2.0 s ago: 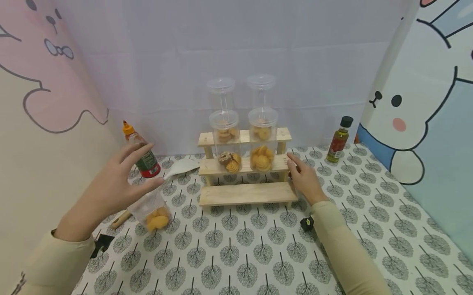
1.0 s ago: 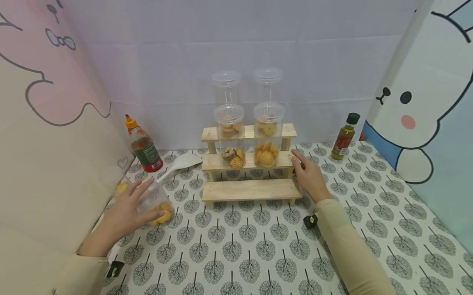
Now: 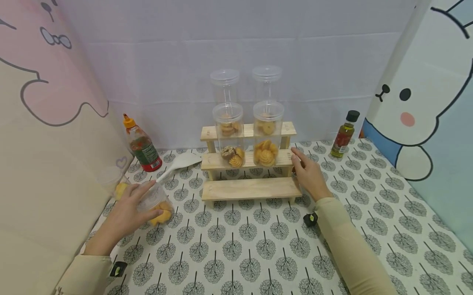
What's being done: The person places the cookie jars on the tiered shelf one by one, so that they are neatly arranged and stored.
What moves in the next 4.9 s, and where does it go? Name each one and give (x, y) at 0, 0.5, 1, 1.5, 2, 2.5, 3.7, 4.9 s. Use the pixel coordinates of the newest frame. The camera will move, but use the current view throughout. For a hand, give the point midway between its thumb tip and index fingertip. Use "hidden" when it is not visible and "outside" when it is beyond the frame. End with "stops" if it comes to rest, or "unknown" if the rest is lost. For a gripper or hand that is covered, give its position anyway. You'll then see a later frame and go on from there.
clear jar with orange-yellow cookies: (155, 204) (156, 204) (159, 201) (182, 189) (215, 183) (232, 181) stops
left hand: (158, 195) (158, 195) (160, 191) (186, 183) (219, 176) (236, 176) (240, 174) (131, 168)

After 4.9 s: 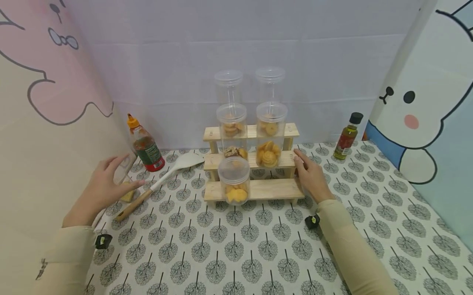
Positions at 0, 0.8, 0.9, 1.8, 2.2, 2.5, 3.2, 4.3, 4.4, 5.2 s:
clear jar with pale yellow cookies: (124, 188) (124, 188) (124, 188) (121, 183) (129, 180) (150, 186) (209, 200) (280, 177) stops
left hand: (135, 168) (123, 172) (123, 172) (123, 170) (134, 168) (155, 176) (217, 195) (287, 171) stops

